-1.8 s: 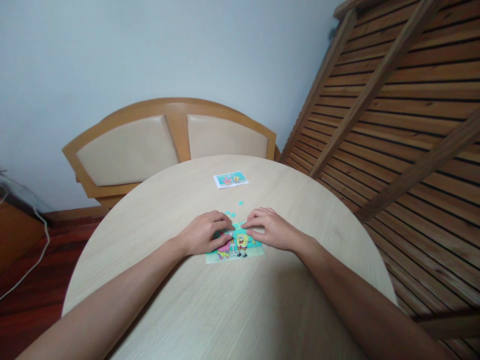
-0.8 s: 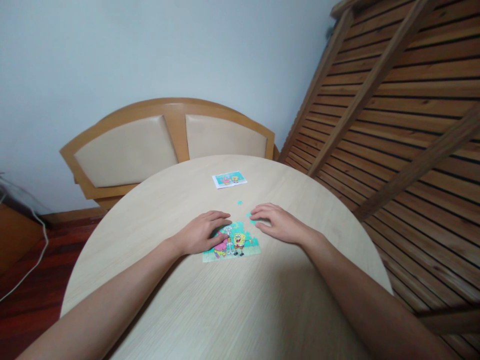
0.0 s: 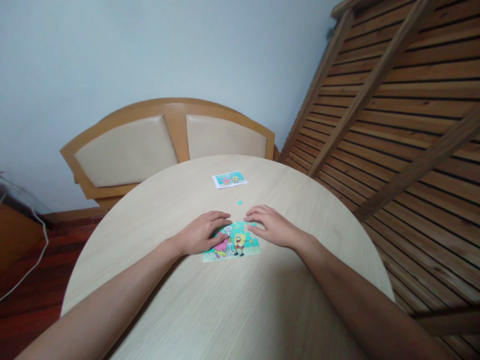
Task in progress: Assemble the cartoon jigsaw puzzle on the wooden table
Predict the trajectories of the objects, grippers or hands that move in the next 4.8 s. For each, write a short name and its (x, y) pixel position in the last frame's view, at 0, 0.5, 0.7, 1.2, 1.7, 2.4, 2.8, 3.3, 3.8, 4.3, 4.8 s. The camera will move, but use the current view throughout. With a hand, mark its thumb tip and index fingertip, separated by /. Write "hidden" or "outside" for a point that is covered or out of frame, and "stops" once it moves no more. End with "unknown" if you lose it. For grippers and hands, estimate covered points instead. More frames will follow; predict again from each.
small turquoise puzzle piece: hidden hidden hidden hidden hidden hidden (259, 228) (259, 228) (257, 227) (252, 222) (248, 222)
right hand: (248, 228)/(243, 223) (252, 227)/(250, 225) (250, 225)/(245, 224) (244, 221)/(243, 221) (245, 221)/(244, 223) (245, 223)/(243, 223) (253, 215)/(253, 216) (258, 228)/(256, 225) (259, 229)/(258, 225) (253, 221)/(253, 221) (250, 222)/(250, 224)

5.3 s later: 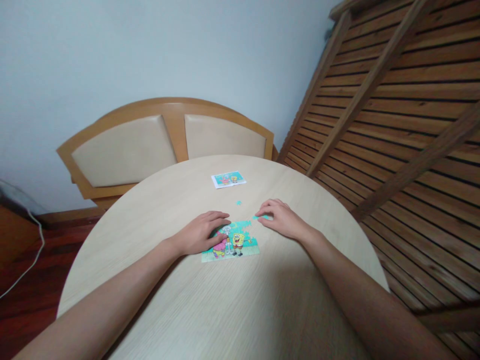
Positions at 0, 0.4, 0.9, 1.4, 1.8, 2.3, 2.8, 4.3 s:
left hand: (226, 236)/(233, 224) (227, 236)/(232, 224) (226, 236)/(232, 224) (233, 241)/(245, 228) (238, 250)/(248, 230) (235, 251)/(247, 231) stops
right hand: (259, 220)/(256, 218) (261, 221)/(257, 220) (252, 224)/(251, 219) (249, 226)/(248, 224) (252, 224)/(253, 226) (263, 221)/(259, 217) (261, 225)/(259, 223) (250, 225)/(250, 222)

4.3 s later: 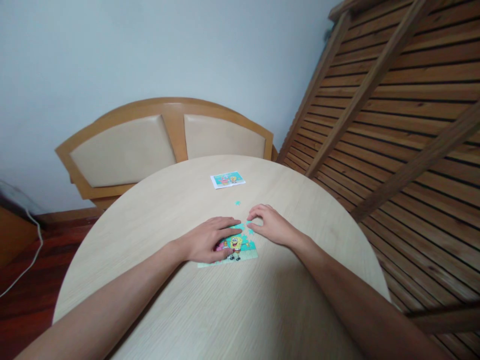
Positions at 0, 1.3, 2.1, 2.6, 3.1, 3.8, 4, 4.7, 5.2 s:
small turquoise puzzle piece: (237, 203) hidden (253, 224) (253, 226) (246, 230) (243, 226) stops
right hand: (248, 225)/(248, 222) (241, 212)/(237, 206) (256, 225)/(252, 223) (256, 227)/(254, 225) (248, 232)/(248, 230) (244, 232)/(243, 230) (245, 231)/(242, 233) (242, 236)/(241, 232) (243, 232)/(242, 227)

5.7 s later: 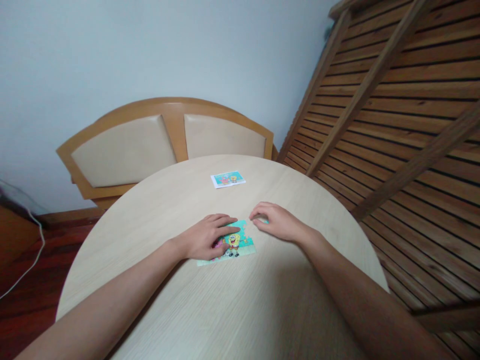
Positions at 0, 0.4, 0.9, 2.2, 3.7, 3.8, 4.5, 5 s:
small turquoise puzzle piece: hidden (266, 224) (261, 227) (250, 229) (254, 233) (254, 233) (257, 229) (247, 224)
right hand: (255, 221)/(250, 222) (268, 227)/(265, 223) (264, 229)/(259, 227) (252, 232)/(250, 228) (276, 231)/(270, 227) (276, 232)/(270, 229) (259, 232)/(257, 232) (248, 226)/(245, 225)

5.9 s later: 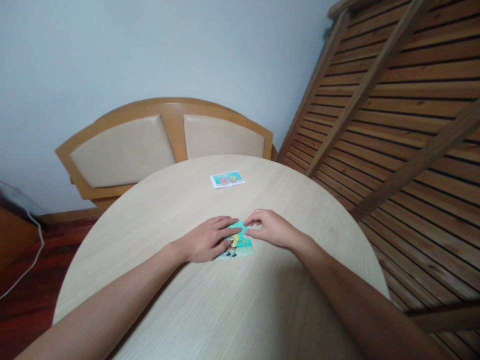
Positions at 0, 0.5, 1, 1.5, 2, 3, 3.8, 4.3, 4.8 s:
small turquoise puzzle piece: hidden hidden hidden (262, 229) (262, 228) (250, 233) (247, 235) (247, 235) hidden
right hand: (246, 232)/(244, 227) (247, 232)/(244, 227) (249, 227)/(245, 225) (264, 233)/(262, 228) (265, 234)/(260, 227) (251, 237)/(249, 231) (251, 237)/(247, 238) (251, 237)/(246, 241) (245, 253)/(240, 225)

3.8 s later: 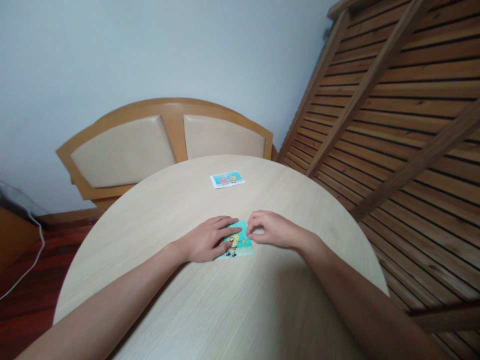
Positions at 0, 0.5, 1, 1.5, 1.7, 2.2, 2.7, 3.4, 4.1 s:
cartoon jigsaw puzzle: (228, 242) (228, 242) (231, 236) (235, 231) (238, 228) (239, 228) (239, 229) (244, 221) (267, 194)
left hand: (231, 244)/(244, 232) (231, 245)/(243, 233) (233, 232)/(235, 224) (229, 236)/(232, 221) (228, 243)/(232, 221) (228, 243)/(231, 219) (226, 243)/(232, 223) (228, 235)/(233, 220) (228, 235)/(233, 218)
right hand: (251, 237)/(247, 238) (251, 237)/(246, 241) (245, 253)/(240, 226) (252, 246)/(246, 223) (256, 243)/(251, 222) (251, 245)/(245, 216) (250, 244)/(245, 217) (253, 237)/(244, 222) (264, 207)/(258, 199)

